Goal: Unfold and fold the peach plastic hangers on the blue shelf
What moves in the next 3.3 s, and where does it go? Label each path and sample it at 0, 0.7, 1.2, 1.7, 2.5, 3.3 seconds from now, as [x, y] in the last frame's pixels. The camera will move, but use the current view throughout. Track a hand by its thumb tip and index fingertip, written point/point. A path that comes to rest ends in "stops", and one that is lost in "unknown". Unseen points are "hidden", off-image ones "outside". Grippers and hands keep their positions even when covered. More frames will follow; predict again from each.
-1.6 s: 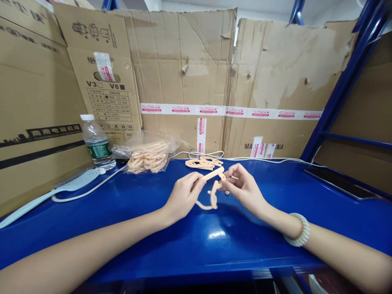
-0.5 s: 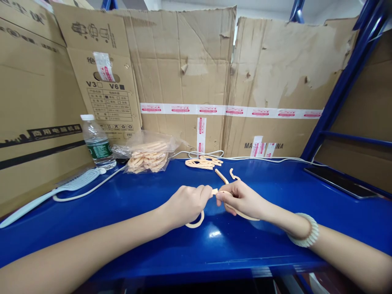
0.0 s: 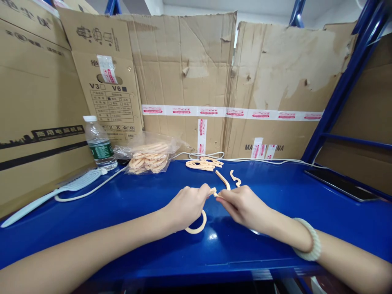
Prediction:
peach plastic folding hanger: [208, 195] [194, 199] [199, 196] [204, 189] [191, 179] hidden
peach plastic hanger hook: hidden hidden hidden hidden [218, 191] [208, 181]
left hand: [202, 196]/[205, 200] [197, 174]/[196, 183] [195, 174]/[194, 180] [213, 199]/[213, 195] [212, 200]/[209, 206] [199, 196]/[203, 196]
right hand: [217, 200]/[226, 212] [241, 177]/[228, 179] [218, 210]/[210, 203] [215, 209]/[217, 203] [215, 194]/[215, 196] [226, 273]/[216, 258]

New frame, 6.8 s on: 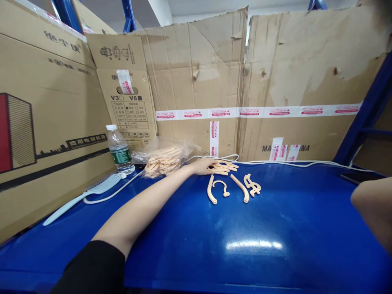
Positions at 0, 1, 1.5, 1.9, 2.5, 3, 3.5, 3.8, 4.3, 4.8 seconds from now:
peach plastic folding hanger: [220, 170] [219, 169] [221, 168] [224, 183] [223, 204] [220, 204] [220, 199] [223, 199] [225, 209] [217, 229]
left hand: [216, 172]/[220, 169] [216, 171]/[214, 170] [223, 166]/[223, 162] [231, 189]/[231, 184] [227, 194]/[227, 190] [222, 190]/[220, 185] [217, 185]/[217, 183] [223, 199]/[225, 198] [225, 201]/[228, 196] [231, 210]/[236, 216]

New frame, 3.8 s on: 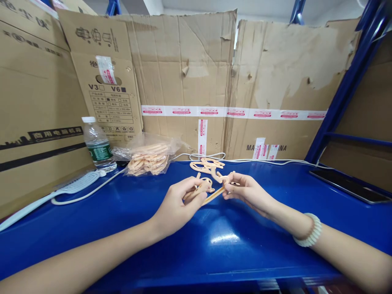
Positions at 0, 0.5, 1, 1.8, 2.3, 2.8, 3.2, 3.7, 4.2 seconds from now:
peach plastic folding hanger: [206, 193] [207, 202] [199, 221] [196, 229] [191, 224] [188, 208] [199, 208] [202, 203] [204, 196]
small peach hanger extension: hidden hidden hidden hidden [249, 185] [241, 180] stops
left hand: [207, 193]/[209, 192] [209, 196]/[212, 191] [215, 204]/[219, 210] [212, 206]/[204, 223] [214, 201]/[211, 216] [204, 188]/[210, 191] [204, 190]/[209, 183] [201, 182]/[209, 183] [209, 187]/[205, 195]
right hand: [223, 186]/[226, 186] [221, 189]/[221, 189] [220, 196]/[216, 201] [224, 202]/[214, 209] [232, 185]/[224, 190] [241, 183]/[236, 173] [219, 216]/[207, 205] [214, 219]/[213, 217] [221, 206]/[221, 212]

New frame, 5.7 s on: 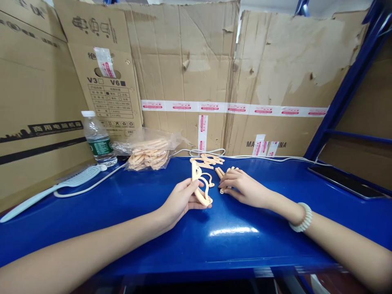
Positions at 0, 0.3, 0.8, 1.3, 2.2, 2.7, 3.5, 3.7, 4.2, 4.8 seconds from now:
peach plastic folding hanger: [201, 187] [201, 187] [204, 191] [206, 191] [207, 183] [207, 196] [187, 207] [184, 210] [192, 201] [196, 198]
small peach hanger extension: hidden hidden hidden hidden hidden hidden [248, 173] [241, 165] [239, 175] [232, 174]
left hand: [200, 180]/[203, 186] [200, 179]/[204, 185] [209, 182]/[210, 186] [211, 184]/[210, 183] [201, 186]/[207, 181] [210, 198]/[202, 199] [205, 182]/[206, 192] [207, 179]/[205, 187] [198, 173]/[197, 178] [192, 170]/[191, 171]
right hand: [224, 190]/[220, 192] [223, 191]/[219, 191] [224, 194]/[209, 188] [228, 196]/[217, 200] [222, 180]/[223, 180] [214, 196]/[218, 208] [237, 163]/[236, 170] [239, 164]/[236, 167] [234, 178]/[223, 173] [217, 215]/[212, 211]

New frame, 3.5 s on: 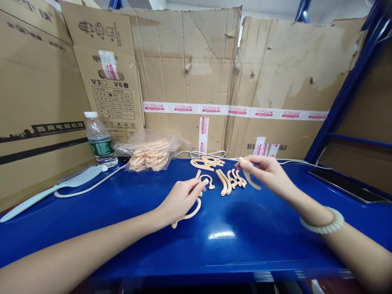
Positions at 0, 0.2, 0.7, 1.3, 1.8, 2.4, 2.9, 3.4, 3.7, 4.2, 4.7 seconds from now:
peach plastic folding hanger: [186, 208] [184, 212] [193, 203] [197, 200] [203, 191] [199, 194] [199, 191] [183, 168] [193, 179] [196, 181] [193, 177]
small peach hanger extension: [248, 176] [241, 167] [239, 178] [232, 176] [232, 176] [232, 176] [232, 176] hidden hidden hidden hidden
left hand: [205, 183]/[206, 193] [207, 180]/[205, 189] [198, 174]/[197, 180] [193, 172]/[191, 173] [212, 203]/[211, 202] [212, 206]/[206, 209] [209, 204]/[204, 207] [193, 184]/[192, 187] [192, 190]/[197, 194] [201, 196]/[203, 189] [201, 195]/[202, 193]
right hand: [238, 165]/[237, 172] [239, 166]/[236, 169] [234, 180]/[223, 175] [216, 217]/[212, 213] [220, 209]/[214, 205] [215, 212]/[215, 209] [213, 209]/[214, 207] [218, 187]/[213, 187] [216, 187]/[212, 187] [221, 181]/[215, 180] [225, 194]/[220, 187]

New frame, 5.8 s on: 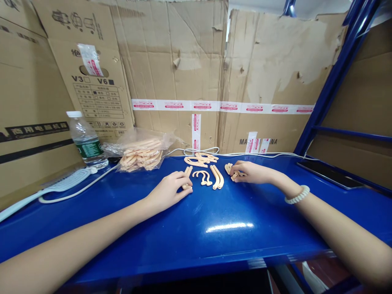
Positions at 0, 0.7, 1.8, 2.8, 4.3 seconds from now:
left hand: [192, 189]/[193, 188] [191, 188]/[192, 187] [203, 208]/[213, 187] [201, 205]/[210, 193] [200, 200]/[202, 200]
right hand: [233, 180]/[230, 178] [252, 181]/[231, 174] [222, 191]/[212, 189] [223, 188]/[216, 188] [199, 165]/[202, 162]

